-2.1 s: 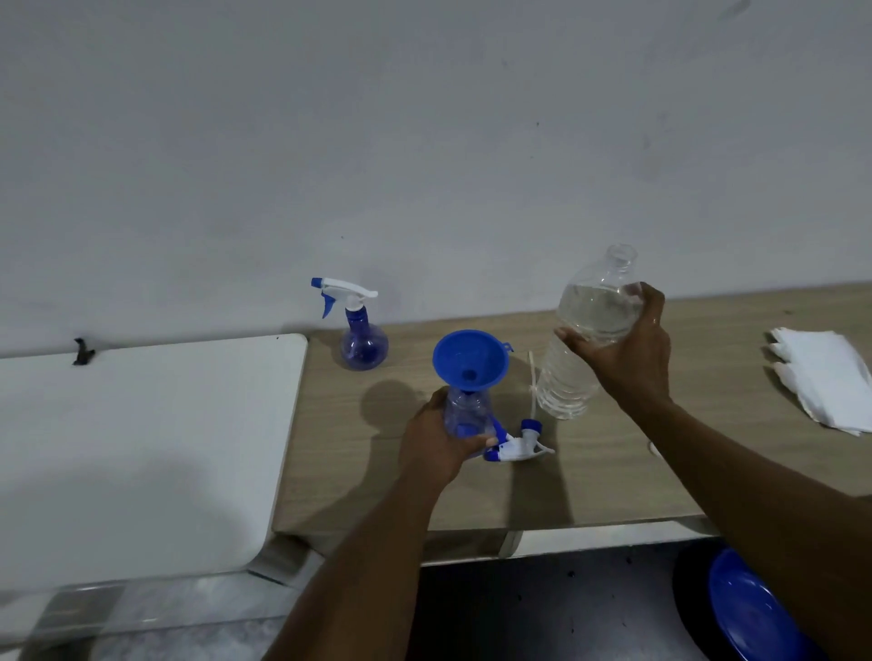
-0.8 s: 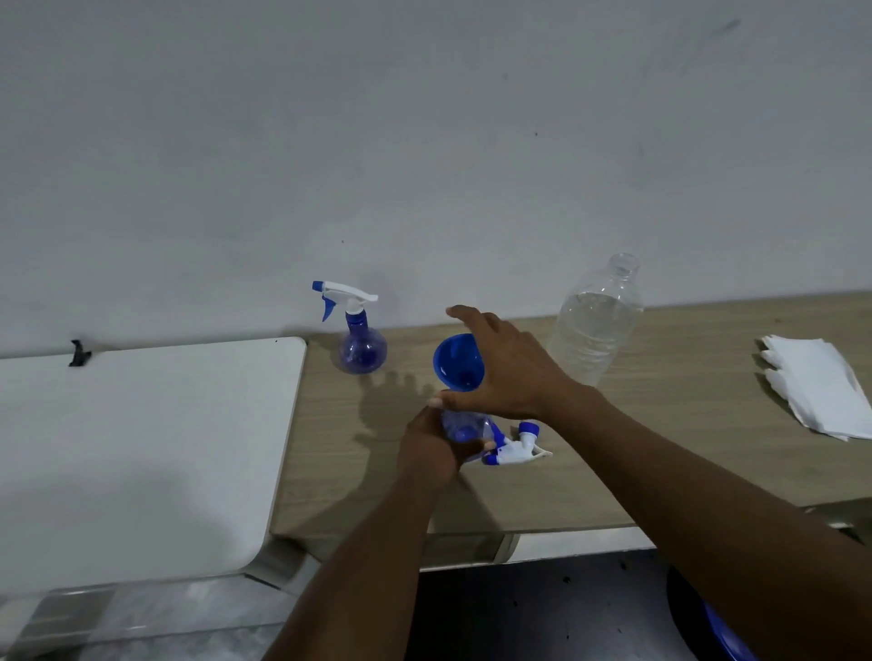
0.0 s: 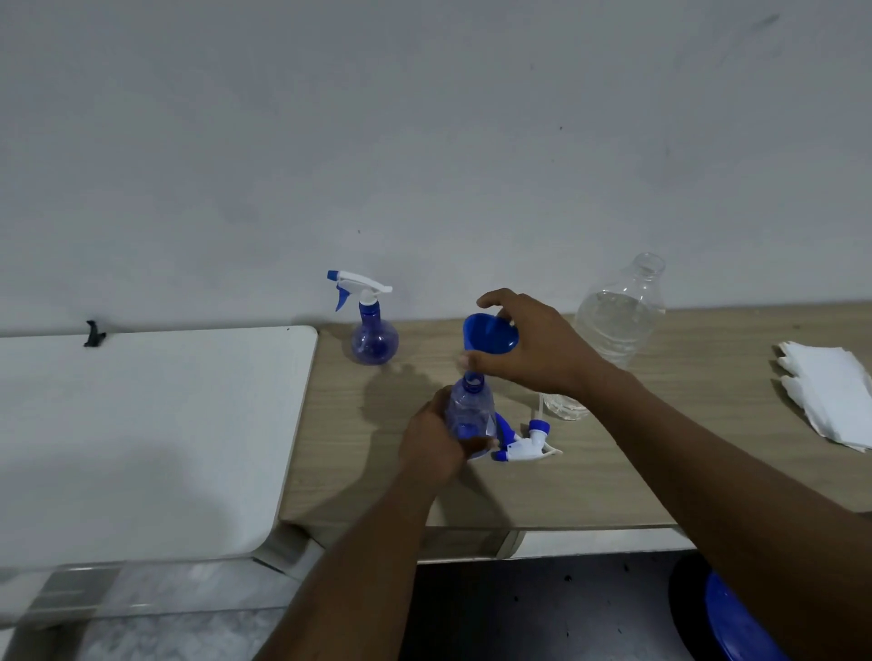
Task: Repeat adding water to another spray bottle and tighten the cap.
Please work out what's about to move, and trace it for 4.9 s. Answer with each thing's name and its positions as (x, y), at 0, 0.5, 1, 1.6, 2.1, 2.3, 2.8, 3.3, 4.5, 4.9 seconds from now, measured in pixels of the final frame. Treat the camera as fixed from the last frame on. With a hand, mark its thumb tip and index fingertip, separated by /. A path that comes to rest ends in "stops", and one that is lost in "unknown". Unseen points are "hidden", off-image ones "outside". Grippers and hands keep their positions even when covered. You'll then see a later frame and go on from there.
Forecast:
blue funnel: (490, 335) (464, 357) (452, 394) stops
tall translucent blue spray bottle: (470, 410) (432, 420) (452, 427) (461, 425) (475, 420) (476, 421) (477, 419) (473, 427) (476, 428) (494, 453)
white and blue spray head with tube: (526, 444) (526, 444) (511, 447) (519, 404) (529, 257) (513, 251) (496, 262) (459, 368) (467, 364) (472, 369)
left hand: (497, 437)/(467, 394) (459, 453)/(422, 405) (474, 461)/(444, 408) (490, 460)/(454, 408) (506, 448)/(470, 402) (500, 451)/(468, 402) (501, 452)/(470, 402) (505, 452)/(466, 404) (510, 457)/(475, 411) (508, 474)/(486, 430)
right hand: (463, 356)/(478, 302) (453, 362)/(484, 355) (491, 429)/(504, 403) (528, 421)/(521, 399) (550, 264)/(538, 241) (533, 251)/(519, 235) (511, 258)/(501, 248) (472, 393)/(457, 355) (472, 399)/(479, 370) (465, 406)/(481, 375)

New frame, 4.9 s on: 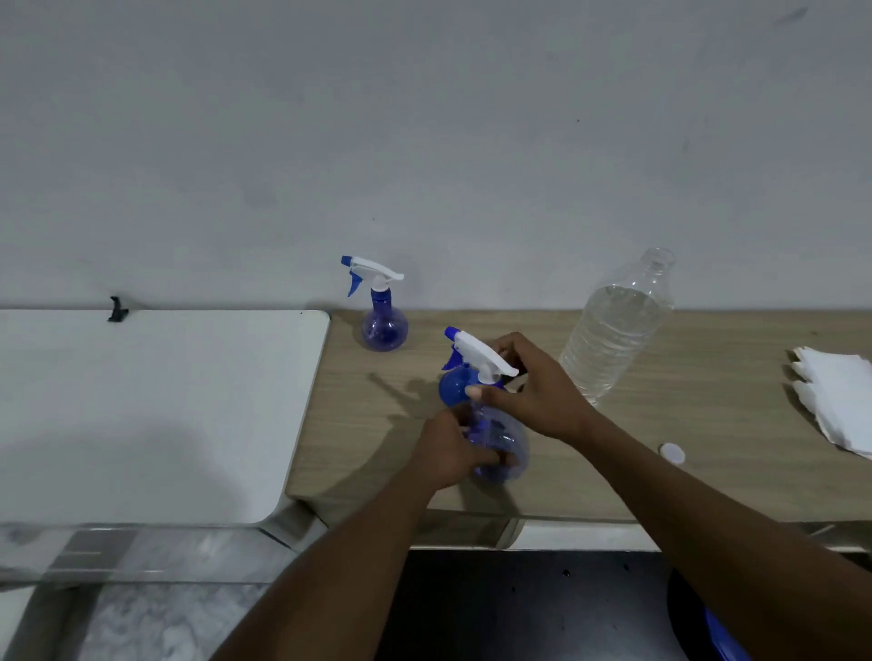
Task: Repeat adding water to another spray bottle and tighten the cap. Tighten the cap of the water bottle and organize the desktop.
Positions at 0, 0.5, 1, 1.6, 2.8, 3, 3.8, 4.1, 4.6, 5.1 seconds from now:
clear plastic water bottle: (616, 331) (616, 331) (616, 331) (616, 331) (616, 331) (616, 331) (696, 310) (683, 320) (659, 324) (637, 323)
tall translucent blue spray bottle: (497, 442) (572, 495) (558, 480) (552, 475) (451, 325) stops
white and blue spray head with tube: (478, 356) (476, 408) (466, 399) (472, 384) (439, 259) stops
white bottle cap: (672, 454) (672, 454) (672, 454) (672, 454) hidden hidden (683, 454) (707, 334) (671, 251) (671, 253)
left hand: (509, 461)/(490, 417) (374, 441)/(371, 421) (344, 429)/(340, 411) (356, 416)/(354, 396) (419, 385)/(421, 365) (444, 382)/(451, 374) (642, 379)/(585, 326) (628, 371)/(578, 324) stops
right hand: (470, 391)/(487, 362) (463, 424)/(475, 433) (453, 416)/(465, 420) (455, 399)/(467, 392) (439, 271)/(451, 245) (486, 285)/(490, 276) (674, 466)/(663, 449) (697, 333)/(686, 341) (657, 254)/(634, 243) (644, 251)/(682, 250)

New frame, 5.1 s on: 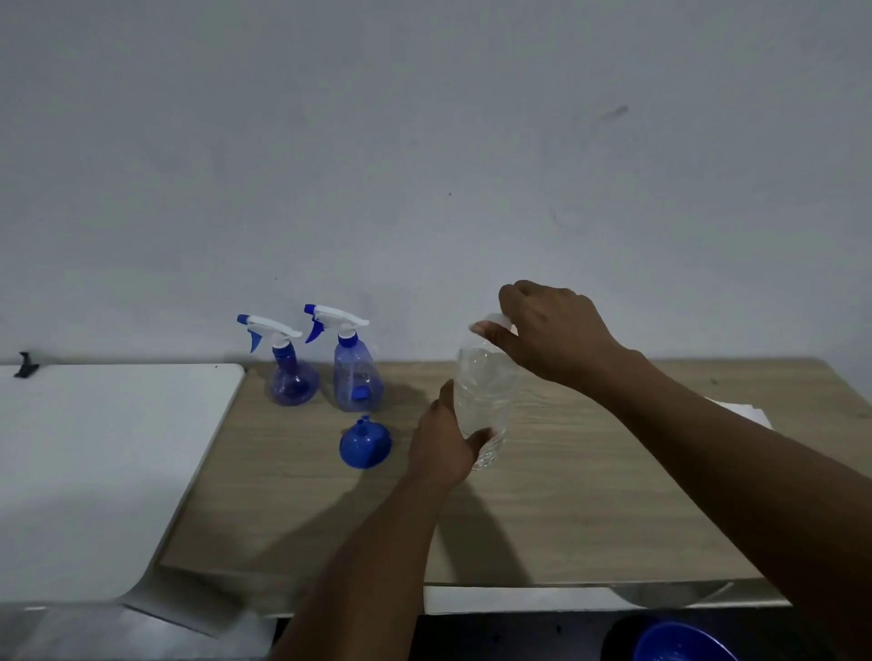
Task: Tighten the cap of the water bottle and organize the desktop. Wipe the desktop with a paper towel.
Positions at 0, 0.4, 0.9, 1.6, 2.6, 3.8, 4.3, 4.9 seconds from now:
clear plastic water bottle: (484, 386) (486, 387) (480, 393) (502, 315) (491, 330) stops
blue funnel: (365, 443) (365, 443) (380, 444) (435, 381) (427, 383) stops
white bottle cap: (497, 322) (490, 319) (490, 331) (519, 242) (504, 258) stops
white paper towel sheet: (745, 414) (745, 414) (745, 414) (745, 414) (745, 414) (761, 450) (766, 446) (758, 446)
left hand: (496, 429)/(462, 384) (494, 428)/(461, 382) (363, 438)/(367, 424) (421, 363)/(424, 363) (463, 409)/(461, 385) (733, 457)/(713, 447) (724, 430)/(721, 439) (716, 422)/(718, 433)
right hand: (478, 319)/(517, 317) (464, 317)/(487, 314) (444, 373)/(487, 335) (484, 266)/(514, 257) (520, 352)/(554, 347) (809, 476)/(811, 498) (808, 466)/(829, 487) (791, 444)/(790, 460)

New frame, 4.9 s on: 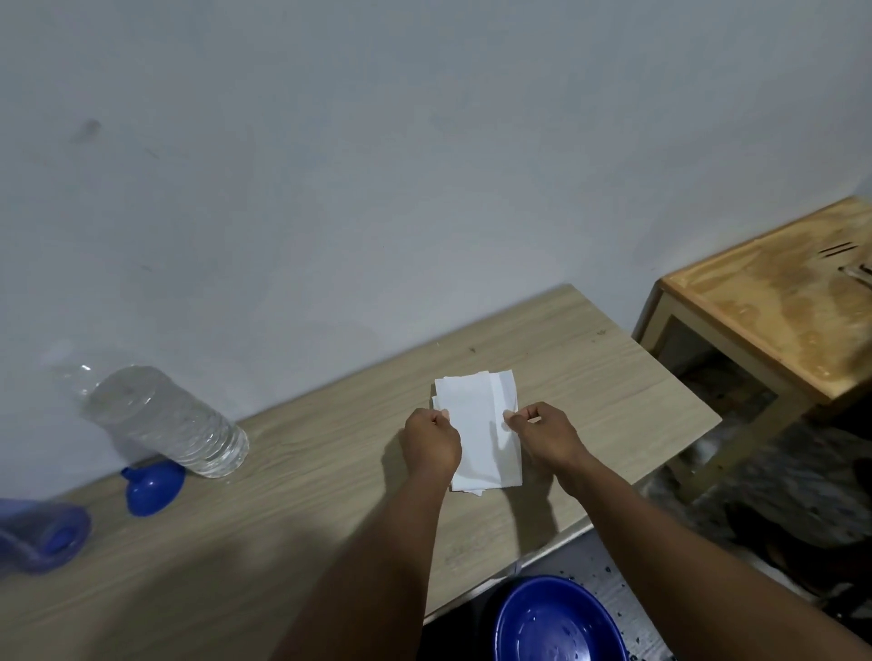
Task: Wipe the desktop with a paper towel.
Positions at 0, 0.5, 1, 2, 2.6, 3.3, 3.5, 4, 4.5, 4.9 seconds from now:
white paper towel sheet: (474, 429) (444, 430) (408, 429) (65, 601) outside outside outside outside (112, 568) (229, 536)
left hand: (438, 416)/(447, 424) (404, 421)/(409, 427) (353, 421)/(360, 419) (5, 631)/(34, 601) outside outside outside outside outside outside
right hand: (509, 411)/(516, 425) (481, 448)/(478, 435) (462, 442)/(469, 433) (136, 569)/(119, 564) outside outside outside outside (67, 613)/(122, 537) (145, 598)/(204, 525)

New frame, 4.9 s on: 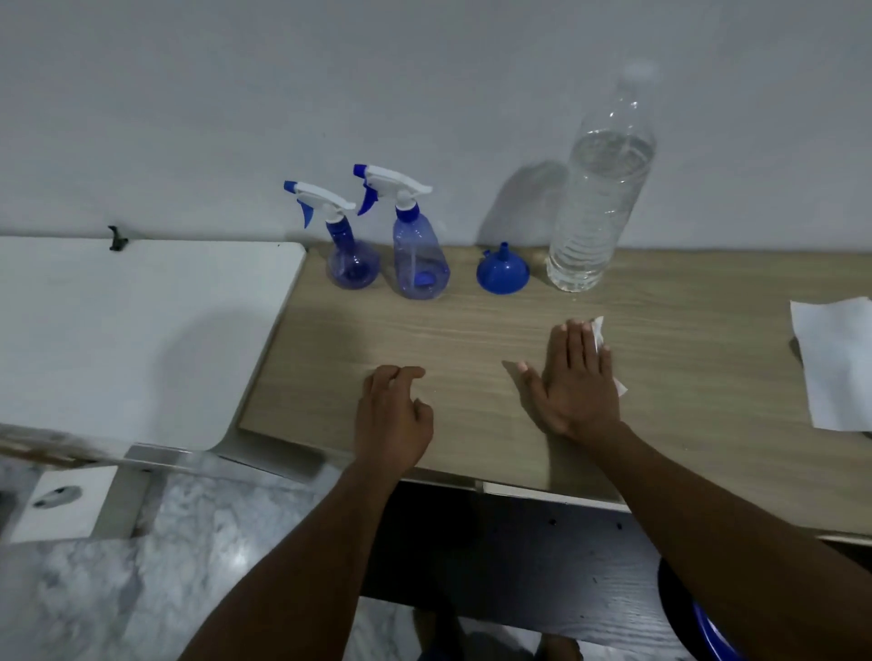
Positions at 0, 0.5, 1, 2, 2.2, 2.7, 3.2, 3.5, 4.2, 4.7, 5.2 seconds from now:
white paper towel sheet: (599, 348) (527, 364) (288, 346) (573, 417) (615, 400) (540, 449) (389, 420) (290, 397) (382, 431) (648, 439) (815, 482)
left hand: (415, 408)/(421, 375) (355, 385)/(363, 356) (199, 382)/(210, 357) (421, 440)/(431, 409) (436, 444)/(447, 411) (337, 462)/(353, 429) (226, 458)/(242, 427) (203, 465)/(218, 434) (272, 433)/(292, 402) (511, 414)/(535, 377) (666, 446)/(694, 410)
right hand: (524, 359)/(563, 326) (492, 356)/(560, 355) (259, 339)/(312, 310) (556, 423)/(584, 371) (557, 435)/(589, 387) (441, 440)/(521, 430) (330, 441)/(400, 421) (276, 428)/(294, 395) (390, 423)/(387, 416) (696, 437)/(678, 435) outside/(851, 475)

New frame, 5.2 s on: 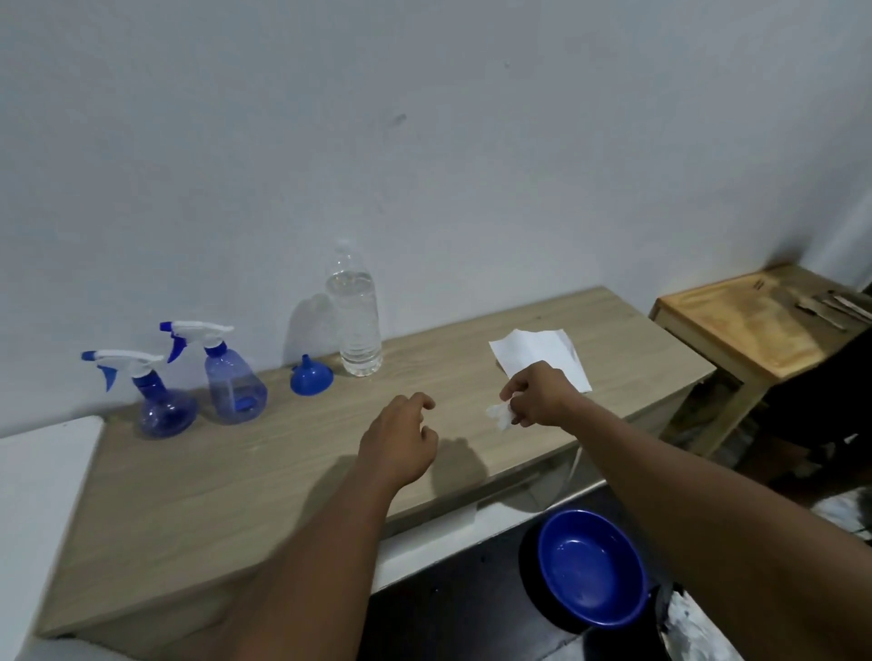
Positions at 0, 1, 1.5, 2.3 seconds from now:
white paper towel sheet: (501, 414) (694, 526) (778, 597) (784, 588)
left hand: (427, 426)/(434, 401) (619, 484)/(634, 469) (683, 522)/(694, 511) (770, 539)/(769, 544)
right hand: (519, 405)/(512, 403) (728, 524)/(714, 530) (795, 601)/(781, 603) (803, 593)/(810, 592)

